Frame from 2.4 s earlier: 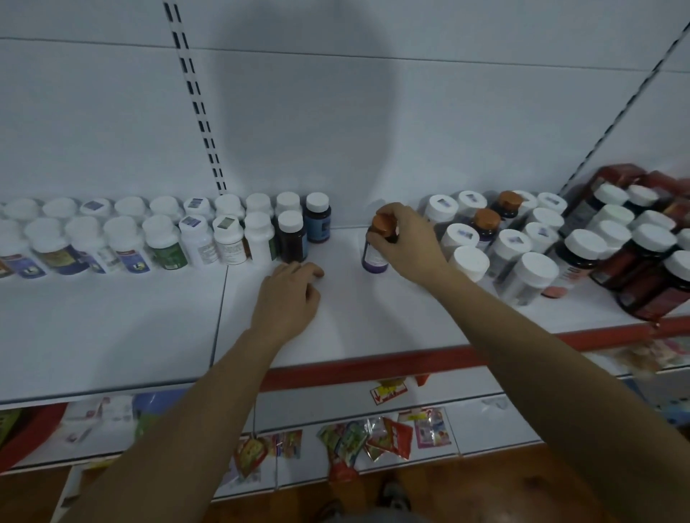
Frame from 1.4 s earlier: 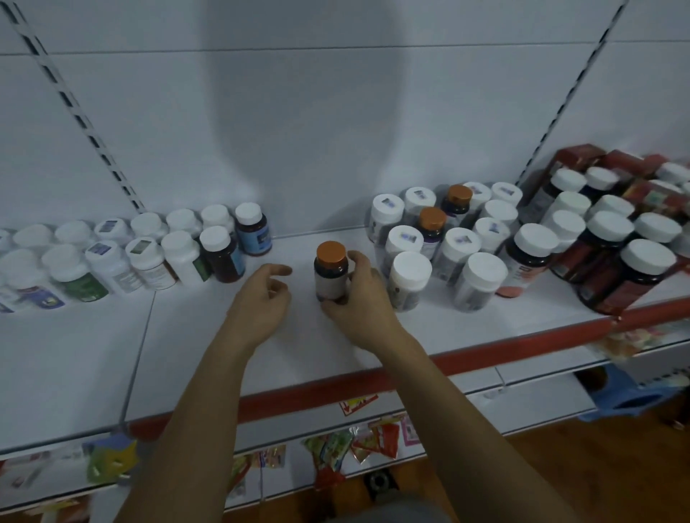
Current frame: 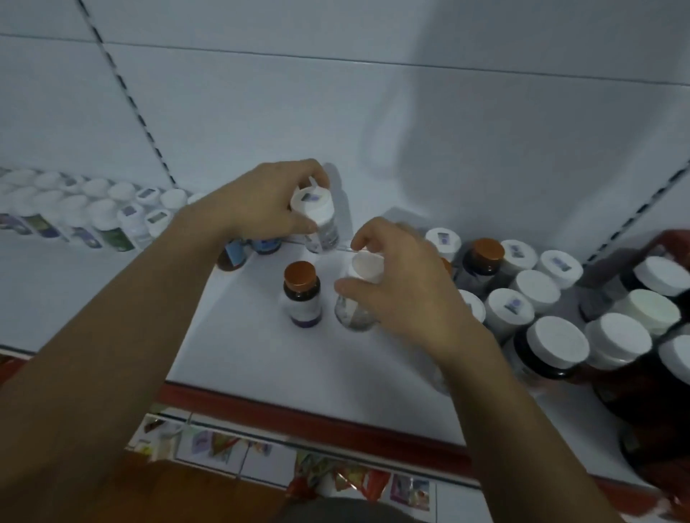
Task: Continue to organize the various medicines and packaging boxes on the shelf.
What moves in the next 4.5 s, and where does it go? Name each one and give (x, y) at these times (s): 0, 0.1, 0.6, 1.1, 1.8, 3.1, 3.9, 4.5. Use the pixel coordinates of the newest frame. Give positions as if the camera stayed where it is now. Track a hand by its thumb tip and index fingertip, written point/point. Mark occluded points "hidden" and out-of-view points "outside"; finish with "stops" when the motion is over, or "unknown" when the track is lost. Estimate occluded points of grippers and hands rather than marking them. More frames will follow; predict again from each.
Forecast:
white bottle with sticker on cap: (316, 218) (289, 212) (249, 245) stops
white bottle with plain cap: (359, 291) (356, 269) (293, 238) (285, 231) (290, 221) stops
white bottle with sticker on cap: (374, 297) (374, 297) (374, 297) (373, 291) (371, 283) (272, 251) (281, 252) (281, 252)
white bottle with sticker on cap: (470, 307) (470, 307) (470, 307) (470, 307) (470, 307) (470, 307) (470, 307) (445, 286)
left hand: (313, 229)/(326, 188) (288, 224)/(296, 181) (249, 262)/(254, 223) (255, 259)/(257, 219) (255, 256)/(274, 211) (239, 253)/(250, 224) (460, 304)/(475, 285) (454, 298)/(461, 257)
right hand: (337, 282)/(352, 248) (334, 257)/(348, 218) (293, 239)/(283, 197) (302, 236)/(290, 208) (380, 302)/(369, 261) (254, 245)/(295, 204) (482, 244)/(476, 214) (438, 255)/(415, 236)

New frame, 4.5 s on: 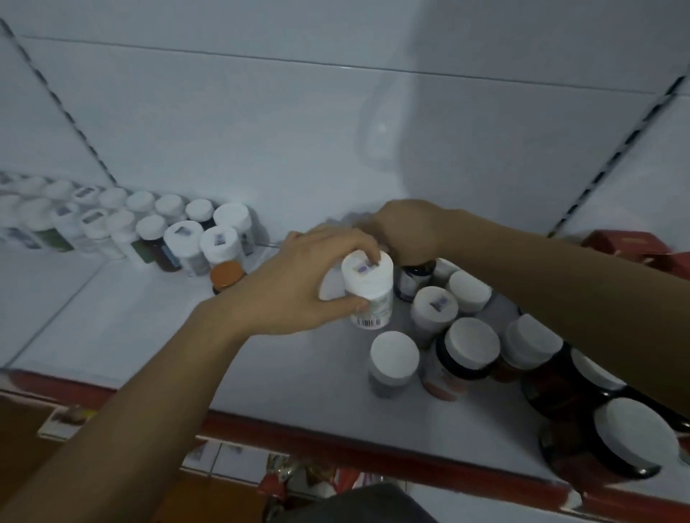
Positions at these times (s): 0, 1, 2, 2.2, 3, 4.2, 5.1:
white bottle with sticker on cap: (369, 288) (192, 205) (261, 250) (261, 250) (256, 258) stops
white bottle with plain cap: (392, 362) (392, 362) (392, 362) (392, 362) (392, 362) (391, 362) (300, 241)
white bottle with sticker on cap: (432, 314) (432, 314) (432, 314) (432, 314) (432, 314) (428, 308) (378, 198)
left hand: (370, 301)/(378, 259) (185, 209)/(182, 169) (219, 238)/(219, 237) (219, 238)/(219, 236) (196, 296)/(204, 288) (409, 377)/(412, 322) (299, 243)/(315, 209)
right hand: (376, 256)/(356, 236) (263, 239)/(258, 196) (257, 279)/(267, 218) (254, 278)/(273, 212) (267, 281)/(288, 232) (411, 310)/(413, 275) (362, 195)/(366, 154)

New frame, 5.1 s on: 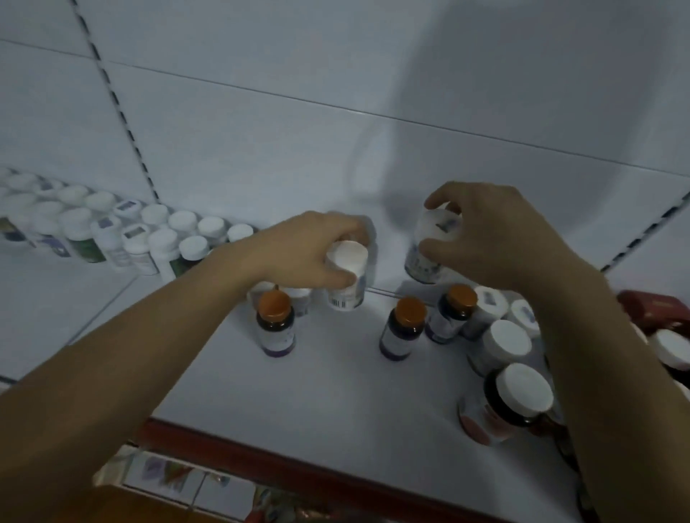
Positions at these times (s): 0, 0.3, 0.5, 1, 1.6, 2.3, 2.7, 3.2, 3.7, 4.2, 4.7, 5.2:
white bottle with plain cap: (346, 275) (329, 297) (327, 298) (328, 291) stops
white bottle with sticker on cap: (432, 244) (362, 260) (355, 268) (340, 262) (335, 259) stops
white bottle with plain cap: (500, 346) (500, 346) (500, 346) (500, 346) (500, 346) (500, 346) (500, 346) (517, 343) (525, 335) (398, 244) (366, 306) (361, 302)
white bottle with sticker on cap: (525, 317) (525, 317) (525, 317) (525, 317) (525, 317) (525, 317) (525, 317) (530, 315) (537, 312) (472, 228) (384, 272) (371, 264)
left hand: (350, 278)/(368, 248) (325, 299)/(351, 278) (323, 302)/(344, 285) (299, 273)/(308, 260) (298, 273)/(312, 258) (306, 262)/(317, 248) (409, 276)/(417, 254) (513, 352)/(521, 332) (514, 349)/(536, 322) (398, 251)/(411, 210) (357, 311)/(381, 289) (321, 297)/(331, 280)
right hand: (422, 241)/(426, 202) (362, 260)/(348, 235) (360, 270)/(346, 250) (363, 271)/(347, 252) (336, 301)/(330, 254) (386, 279)/(392, 253) (542, 321)/(537, 297) (522, 339)/(522, 309) (539, 330)/(538, 297) (478, 238)/(471, 191) (394, 281)/(378, 260) (385, 272)/(381, 261)

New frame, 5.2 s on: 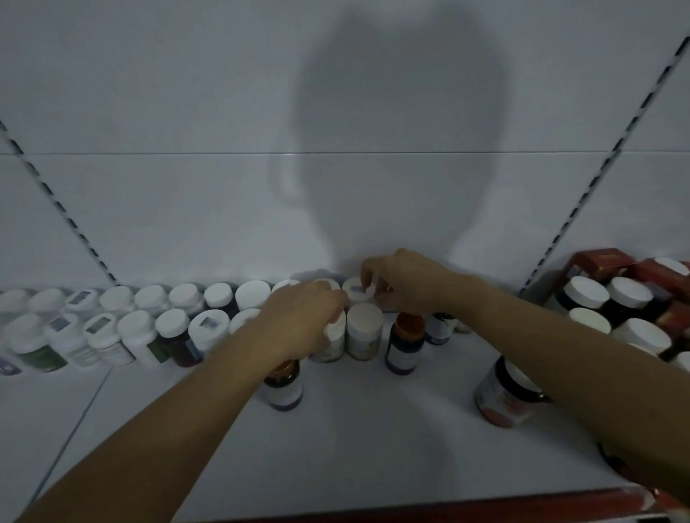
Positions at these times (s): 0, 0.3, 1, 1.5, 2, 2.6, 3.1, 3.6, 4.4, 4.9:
dark bottle with orange cap: (404, 344) (404, 344) (410, 346) (409, 346) (408, 346) (404, 337) (403, 335) (404, 335) (404, 332) (398, 329)
dark bottle with orange cap: (439, 328) (439, 328) (432, 296) (401, 278) (402, 284) (401, 281) (446, 301) (450, 308) (435, 305) (426, 296)
white bottle with sticker on cap: (469, 311) (469, 311) (469, 311) (469, 311) (463, 312) (435, 317) (486, 330) (423, 280) (392, 287) (392, 287)
left hand: (322, 337)/(329, 318) (344, 337)/(338, 316) (414, 344)/(427, 321) (413, 341)/(429, 317) (415, 339)/(429, 317) (414, 331)/(423, 312) (413, 331)/(422, 311) (414, 332)/(420, 311) (413, 336)/(416, 304) (394, 328)/(390, 286)
right hand: (375, 294)/(368, 285) (428, 292)/(416, 274) (433, 301)/(426, 284) (397, 292)/(396, 275) (459, 324)/(438, 292) (405, 287)/(397, 285) (471, 338)/(424, 269) (429, 293)/(407, 275) (447, 292)/(431, 283) (424, 283)/(407, 261)

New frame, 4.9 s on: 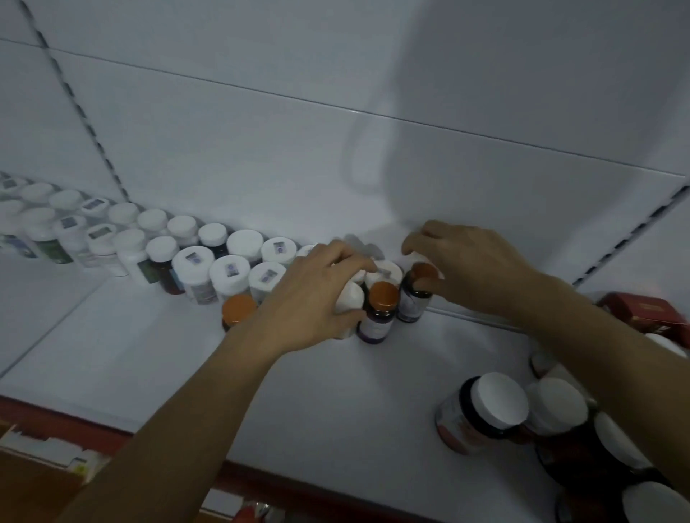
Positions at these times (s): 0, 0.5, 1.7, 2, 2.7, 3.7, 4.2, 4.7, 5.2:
dark bottle with orange cap: (239, 314) (239, 314) (415, 317) (407, 317) hidden (414, 319) stops
dark bottle with orange cap: (416, 291) (418, 277) stops
red-label bottle with cream cap: hidden hidden hidden hidden (580, 377) (490, 307) (451, 289) stops
white bottle with red label: (552, 409) (552, 409) (552, 409) (552, 409) (552, 409) (552, 409) (552, 409) (578, 361) outside
large dark jar with white lid: (481, 413) (481, 413) (481, 413) (481, 413) (481, 413) (481, 413) (475, 410) (510, 405) (560, 390)
left hand: (365, 313)/(375, 270) (230, 274)/(245, 269) (346, 332)/(376, 271) (347, 334)/(373, 273) (484, 333)/(486, 296) (442, 364)/(463, 362) (442, 438)/(474, 384) (508, 451)/(527, 380) (512, 394)/(543, 363)
right hand: (413, 276)/(404, 248) (246, 332)/(226, 279) (411, 310)/(421, 298) (409, 320)/(406, 285) (587, 334)/(569, 319) (506, 307)/(489, 271) (494, 304)/(490, 277) (579, 373)/(577, 329) outside

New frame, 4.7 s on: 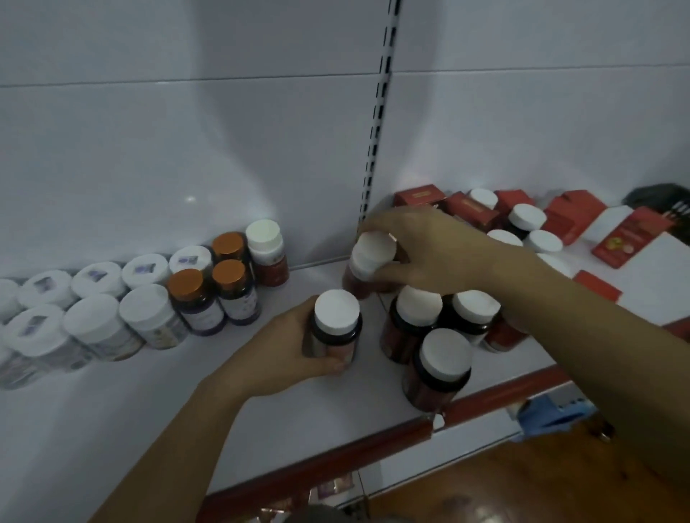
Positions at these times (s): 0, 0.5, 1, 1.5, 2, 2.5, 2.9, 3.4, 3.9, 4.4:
white bottle with red label: (367, 264) (436, 190) (584, 154) (674, 190) (631, 154) (360, 190) (274, 276) (264, 278) (267, 277) (271, 276)
large dark jar with white lid: (335, 327) (380, 292) stops
white bottle with red label: hidden hidden (569, 246) (557, 256) (546, 165) (267, 268) (187, 311) (257, 198) (298, 243) (299, 245)
left hand: (348, 365)/(346, 298) (349, 315)/(366, 276) (477, 223)/(482, 201) (537, 250)/(564, 252) (513, 156)/(522, 121) (249, 254)/(246, 221) (180, 292)/(176, 256) (257, 180)/(247, 143) (290, 292)/(273, 248) (273, 289)/(272, 246)
right hand: (372, 273)/(362, 237) (437, 178)/(446, 149) (599, 117)/(596, 118) (678, 162)/(678, 155) (618, 131)/(618, 117) (337, 184)/(330, 155) (271, 284)/(248, 255) (252, 229)/(242, 133) (300, 257)/(294, 219) (299, 247)/(311, 204)

